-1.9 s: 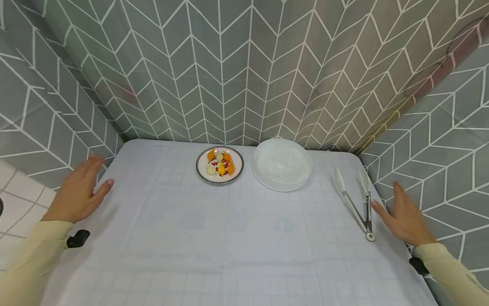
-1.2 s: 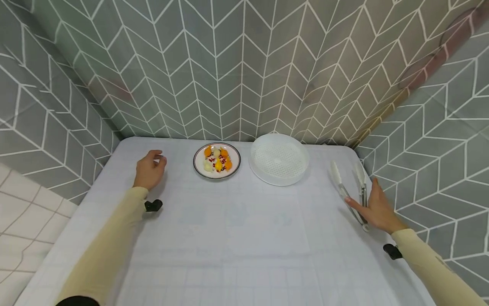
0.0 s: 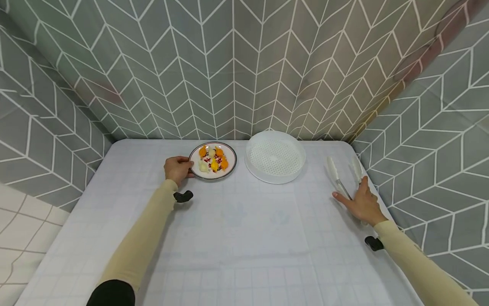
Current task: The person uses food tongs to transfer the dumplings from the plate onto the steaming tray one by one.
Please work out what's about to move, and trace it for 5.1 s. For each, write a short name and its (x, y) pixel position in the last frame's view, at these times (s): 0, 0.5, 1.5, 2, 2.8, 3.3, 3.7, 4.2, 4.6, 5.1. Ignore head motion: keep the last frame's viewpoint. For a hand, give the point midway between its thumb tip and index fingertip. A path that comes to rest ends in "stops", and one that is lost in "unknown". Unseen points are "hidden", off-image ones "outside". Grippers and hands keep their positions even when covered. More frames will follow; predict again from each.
white-tipped metal tongs: (349, 190) (350, 188) (351, 180) (328, 168) (264, 168) (246, 175) (244, 176) (243, 175) (241, 175) (239, 175)
right hand: (352, 186) (351, 189) (349, 177) (323, 163) (260, 167) (241, 177) (239, 180) stops

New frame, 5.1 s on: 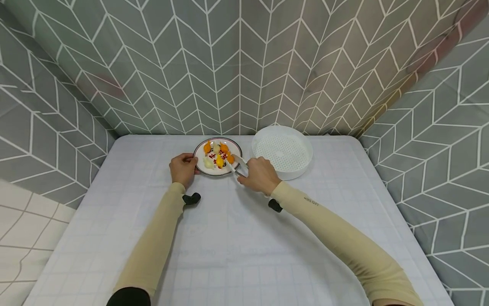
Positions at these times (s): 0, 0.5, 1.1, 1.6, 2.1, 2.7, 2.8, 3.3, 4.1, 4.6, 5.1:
white-tipped metal tongs: (245, 173) (246, 172) (252, 162) (269, 146) (282, 150) (283, 154) (282, 154) (281, 155) (282, 153) (274, 142) (250, 157)
orange dumpling: (231, 159) (230, 159) (235, 151) (252, 134) (266, 140) (267, 144) (267, 145) (267, 146) stops
right hand: (242, 178) (242, 179) (248, 172) (267, 155) (281, 156) (281, 159) (280, 159) (278, 162) (280, 161) (271, 146) (244, 160)

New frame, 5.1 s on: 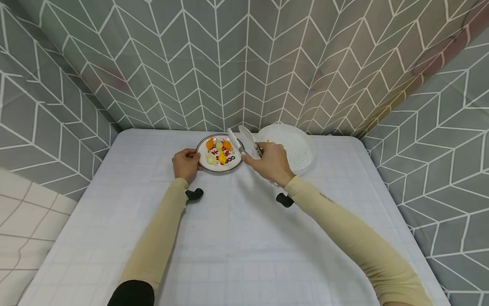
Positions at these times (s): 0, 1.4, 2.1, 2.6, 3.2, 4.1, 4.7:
white-tipped metal tongs: (254, 155) (241, 171) (255, 155) (283, 143) (297, 150) (294, 154) (298, 147)
yellow dumpling: (222, 158) (224, 156) (237, 140) (265, 127) (283, 138) (280, 146) (279, 148)
right hand: (248, 157) (235, 178) (249, 163) (277, 150) (295, 156) (291, 162) (295, 153)

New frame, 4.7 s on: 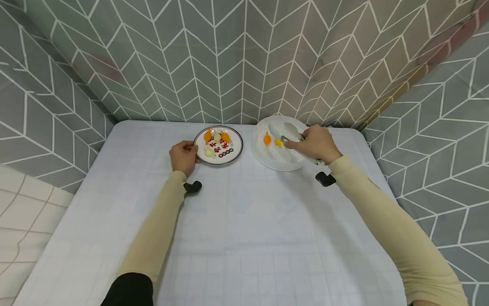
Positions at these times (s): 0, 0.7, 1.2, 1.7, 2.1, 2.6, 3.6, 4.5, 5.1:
white-tipped metal tongs: (297, 140) (251, 153) (234, 164) (232, 165) (232, 165) (238, 159) (304, 137) (306, 147) (306, 147)
pale cream dumpling: (209, 151) (209, 151) (209, 151) (210, 152) (209, 152) (213, 147) (283, 121) (287, 137) (287, 138)
right hand: (295, 146) (242, 151) (227, 165) (224, 171) (224, 172) (231, 164) (300, 139) (303, 149) (304, 150)

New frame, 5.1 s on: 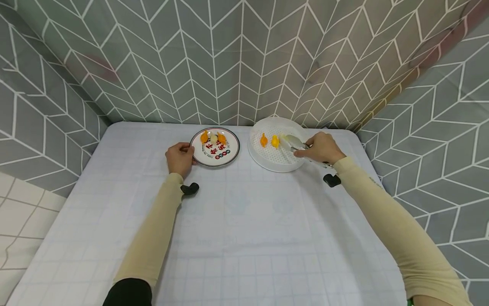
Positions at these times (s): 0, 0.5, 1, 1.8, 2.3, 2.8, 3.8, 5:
white-tipped metal tongs: (303, 149) (307, 137) (283, 132) (242, 152) (242, 151) (238, 150) (279, 136) (293, 156)
orange dumpling: (222, 139) (222, 139) (222, 139) (222, 139) (222, 139) (222, 138) (257, 122) (268, 146)
right hand: (300, 152) (303, 138) (274, 129) (236, 159) (236, 159) (234, 156) (272, 141) (289, 160)

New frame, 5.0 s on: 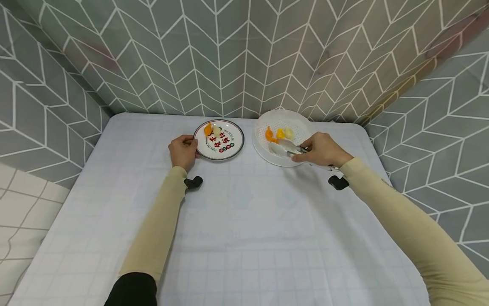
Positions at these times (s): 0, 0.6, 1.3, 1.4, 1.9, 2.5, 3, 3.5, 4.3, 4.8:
white-tipped metal tongs: (300, 151) (299, 153) (291, 141) (283, 142) (241, 148) (237, 147) (235, 144) (241, 143) (290, 138) (318, 150)
pale cream dumpling: (216, 131) (216, 131) (216, 131) (216, 131) (216, 131) (216, 131) (216, 132) (220, 133) (263, 124) (290, 134)
right hand: (295, 155) (295, 156) (285, 141) (275, 141) (234, 149) (231, 148) (229, 148) (234, 148) (283, 144) (313, 152)

